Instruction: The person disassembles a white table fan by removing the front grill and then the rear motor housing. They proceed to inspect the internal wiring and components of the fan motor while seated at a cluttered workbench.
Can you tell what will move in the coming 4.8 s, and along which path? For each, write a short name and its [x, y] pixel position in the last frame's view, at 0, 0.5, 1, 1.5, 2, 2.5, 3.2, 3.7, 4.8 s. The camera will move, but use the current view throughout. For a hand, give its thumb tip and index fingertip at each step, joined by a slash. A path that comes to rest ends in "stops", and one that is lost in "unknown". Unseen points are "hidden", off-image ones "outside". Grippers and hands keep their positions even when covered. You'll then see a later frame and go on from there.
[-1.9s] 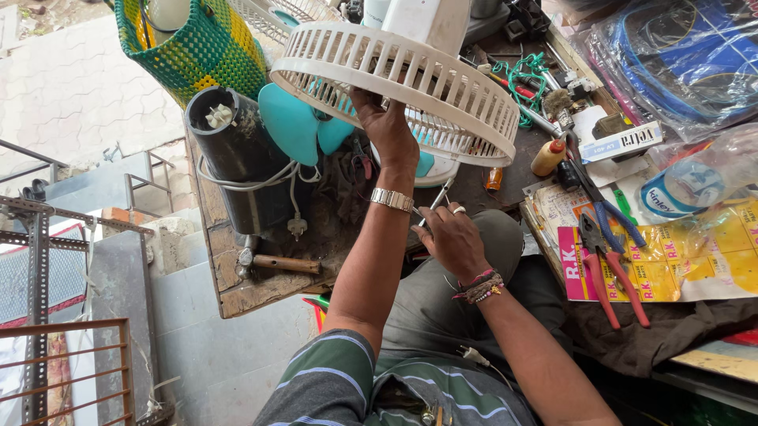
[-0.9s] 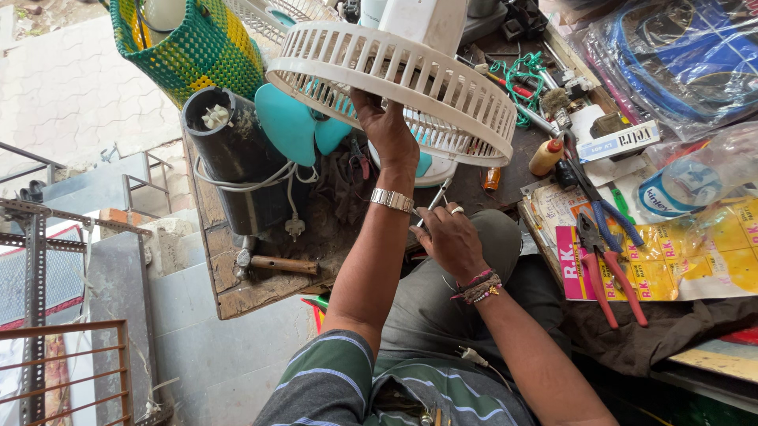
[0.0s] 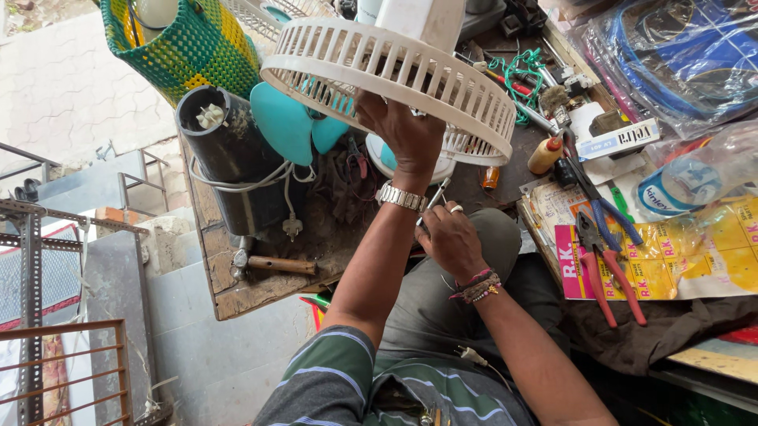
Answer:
left hand: [442, 87]/[407, 72] [435, 91]/[412, 75] [434, 100]/[420, 87] [435, 97]/[424, 83] [435, 95]/[418, 77] [434, 94]/[418, 77] [432, 97]/[421, 83] [433, 99]/[424, 88] [439, 97]/[410, 79]

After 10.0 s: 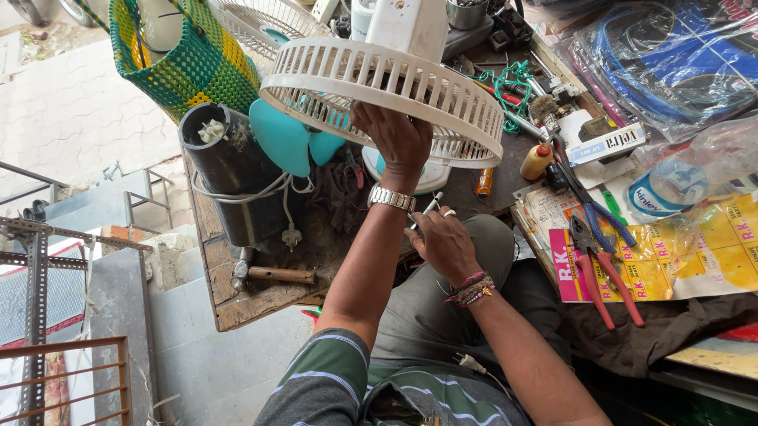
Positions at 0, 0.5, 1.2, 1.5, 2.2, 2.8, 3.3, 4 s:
white table fan with rear grill: [390, 91] [389, 94] [391, 91] [390, 92] [392, 92] [393, 98] [395, 99] [373, 108]
left hand: [420, 99]/[395, 83] [424, 104]/[399, 83] [422, 101]/[404, 79] [416, 99]/[404, 81] [425, 100]/[405, 79] [331, 116]/[333, 114] [363, 98]/[359, 94] [359, 114]/[355, 115]
right hand: [408, 234]/[417, 214] [408, 232]/[417, 213] [408, 233]/[417, 214] [408, 234]/[417, 214] [410, 231]/[419, 213] [410, 231]/[421, 220] [408, 233]/[418, 220] [400, 246]/[405, 235]

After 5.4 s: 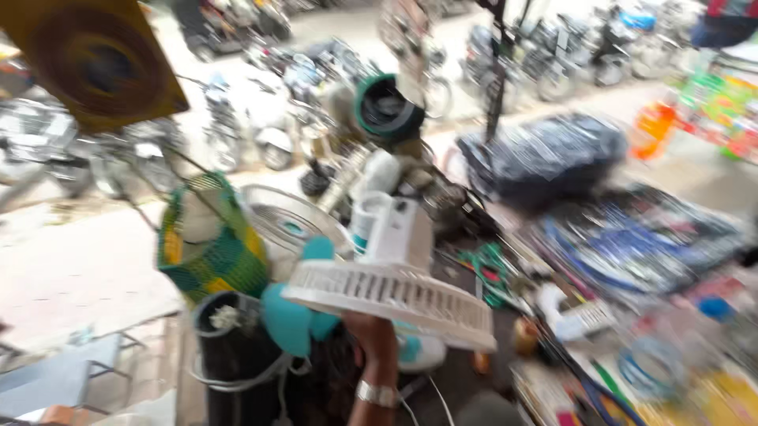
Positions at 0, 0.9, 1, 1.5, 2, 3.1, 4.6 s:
white table fan with rear grill: [391, 284] [385, 150] [382, 150] [387, 150] stops
right hand: [498, 218]/[506, 193] [413, 271]/[413, 249] [409, 280]/[406, 264] [412, 276]/[413, 265] stops

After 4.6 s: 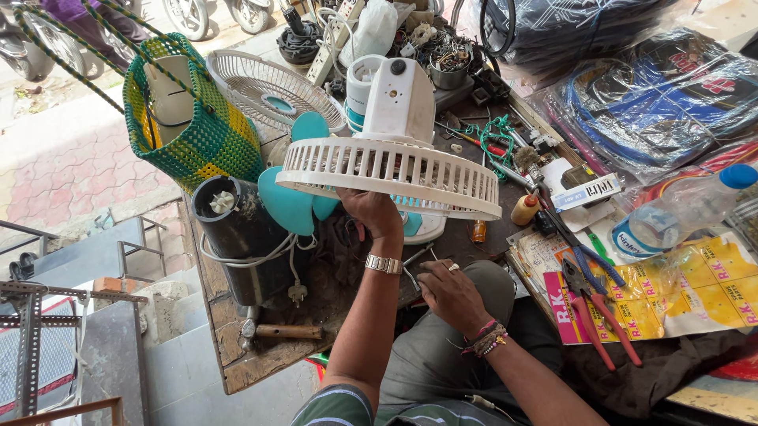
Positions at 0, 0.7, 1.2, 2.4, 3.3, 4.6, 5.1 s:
left hand: [376, 169]/[362, 164] [373, 168]/[361, 166] [361, 165]/[359, 164] [372, 162]/[363, 162] stops

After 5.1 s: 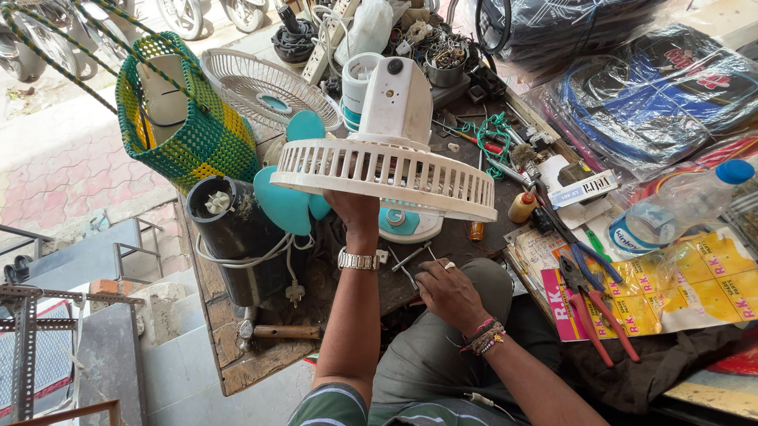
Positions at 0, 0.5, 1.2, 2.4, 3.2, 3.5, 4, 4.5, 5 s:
metal T-handle socket wrench: [413, 254] [413, 254] [413, 254] [413, 254] [413, 254] [413, 254] [413, 254] [418, 247] [395, 254]
left hand: [369, 161]/[363, 166] [367, 159]/[360, 169] [357, 163]/[357, 166] [334, 223]/[333, 218] [361, 159]/[372, 161] [358, 167]/[369, 165] [359, 161]/[376, 159] [416, 256]/[407, 247] [394, 244]/[390, 242]
right hand: [419, 286]/[420, 277] [419, 285]/[419, 277] [419, 285]/[420, 277] [419, 284]/[420, 275] [419, 283]/[420, 277] [420, 283]/[421, 276] [419, 282]/[421, 277] [430, 260]/[432, 250] [430, 269]/[431, 257]

